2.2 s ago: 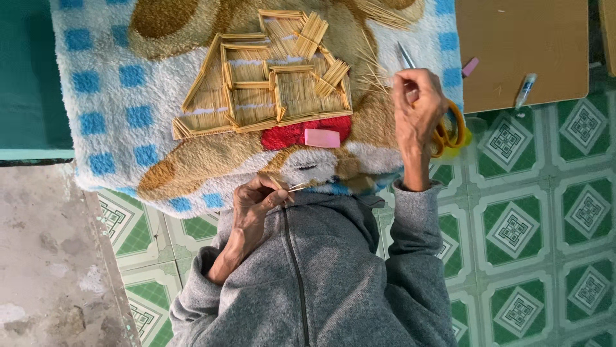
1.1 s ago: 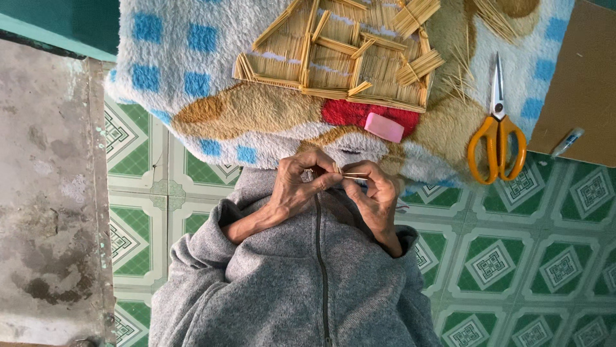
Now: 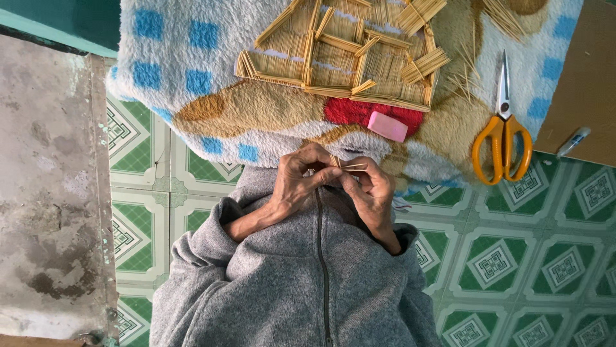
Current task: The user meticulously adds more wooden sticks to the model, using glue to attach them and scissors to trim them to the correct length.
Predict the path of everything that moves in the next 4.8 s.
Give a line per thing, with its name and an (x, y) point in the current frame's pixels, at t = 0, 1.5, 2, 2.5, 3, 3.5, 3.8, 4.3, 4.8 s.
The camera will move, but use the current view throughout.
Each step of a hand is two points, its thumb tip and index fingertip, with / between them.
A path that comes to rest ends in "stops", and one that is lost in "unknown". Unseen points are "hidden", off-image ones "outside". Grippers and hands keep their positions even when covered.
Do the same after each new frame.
small bundle of wooden sticks: (340, 165) (338, 167) (340, 171) (341, 166) (346, 165) (345, 166) (345, 175) (345, 188) (342, 187)
left hand: (340, 169)/(336, 168) (343, 170)/(338, 169) (342, 173)/(336, 172) (345, 170)/(341, 171) (349, 169)/(345, 171) (351, 171)/(345, 170) (347, 176)/(344, 173) (344, 189)/(339, 190) (345, 194)/(338, 192)
right hand: (338, 172)/(343, 169) (349, 169)/(353, 169) (454, 142)/(455, 141) (480, 84)/(482, 91) (475, 83)/(481, 86) (489, 106)/(498, 105) (376, 184)/(383, 182) (354, 194)/(359, 194) (344, 193)/(363, 179)

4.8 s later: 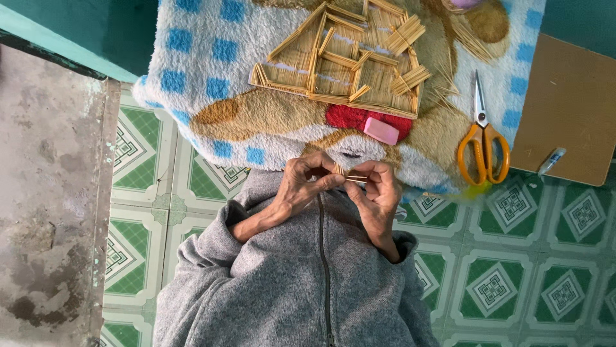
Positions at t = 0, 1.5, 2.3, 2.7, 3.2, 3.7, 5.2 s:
right hand: (344, 180)/(360, 168) (345, 171)/(349, 170) (446, 103)/(449, 101) (457, 108)/(459, 108) (365, 177)/(370, 174) (360, 171)/(363, 168) (337, 171)/(342, 172)

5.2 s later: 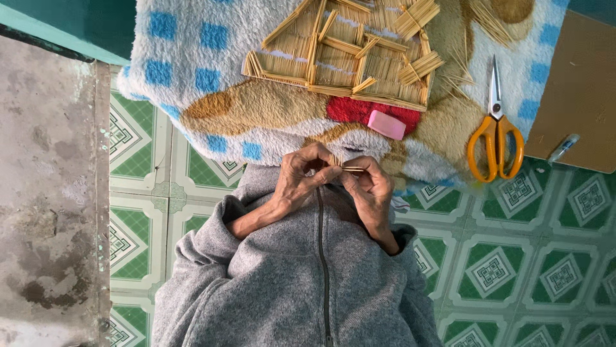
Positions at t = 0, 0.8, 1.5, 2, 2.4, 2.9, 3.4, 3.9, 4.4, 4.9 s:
small bundle of wooden sticks: (338, 164) (338, 163) (331, 157) (327, 156) (328, 157) (329, 157) (332, 158) (339, 162) stops
thin wooden stick: hidden hidden hidden hidden hidden hidden hidden hidden (458, 93) (398, 156)
left hand: (340, 169)/(334, 169) (340, 168)/(331, 168) (338, 160)/(333, 164) (330, 157)/(325, 159) (331, 159)/(324, 161) (334, 161)/(329, 162) (338, 165)/(331, 165) (347, 166)/(339, 165) (349, 165)/(342, 164) (354, 167)/(344, 162)
right hand: (339, 172)/(345, 172) (333, 171)/(342, 171) (333, 170)/(338, 167) (328, 177)/(342, 165) (333, 179)/(342, 171) (336, 175)/(343, 166) (335, 170)/(342, 168) (481, 96)/(481, 94) (463, 96)/(468, 96) (396, 159)/(405, 142)

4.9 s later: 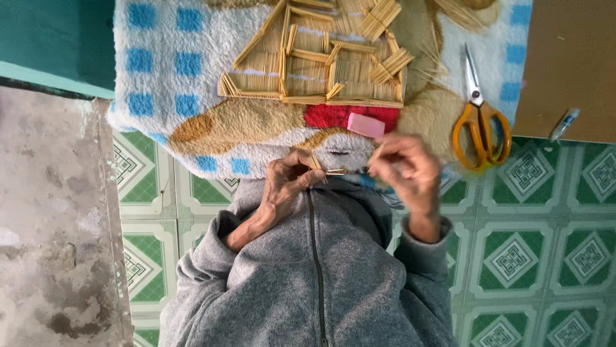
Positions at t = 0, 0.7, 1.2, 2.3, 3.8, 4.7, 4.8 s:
thin wooden stick: (374, 156) (329, 168) hidden hidden hidden hidden hidden
left hand: (332, 172)/(323, 169) (327, 179)/(320, 177) (327, 183)/(323, 178) (320, 175)/(318, 178) (315, 169)/(305, 170) (326, 175)/(316, 174) (324, 174)/(317, 172)
right hand: (373, 160)/(379, 142) (333, 168)/(337, 162) (323, 173)/(327, 167) (332, 165)/(325, 152) (308, 176)/(311, 184) (324, 170)/(325, 167) (324, 168)/(328, 168)

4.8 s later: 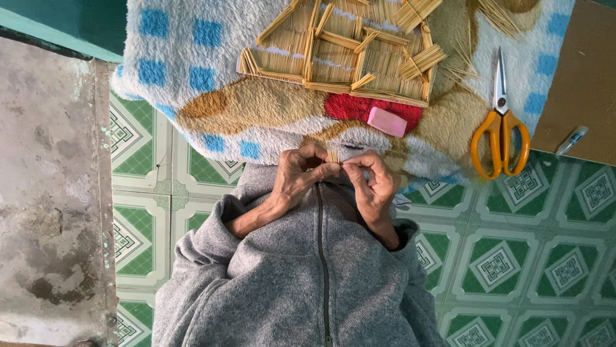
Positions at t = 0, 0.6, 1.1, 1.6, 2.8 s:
right hand: (343, 161)/(345, 161) (343, 159)/(347, 162) (343, 159)/(346, 161) (342, 161)/(344, 161) (473, 86)/(477, 90)

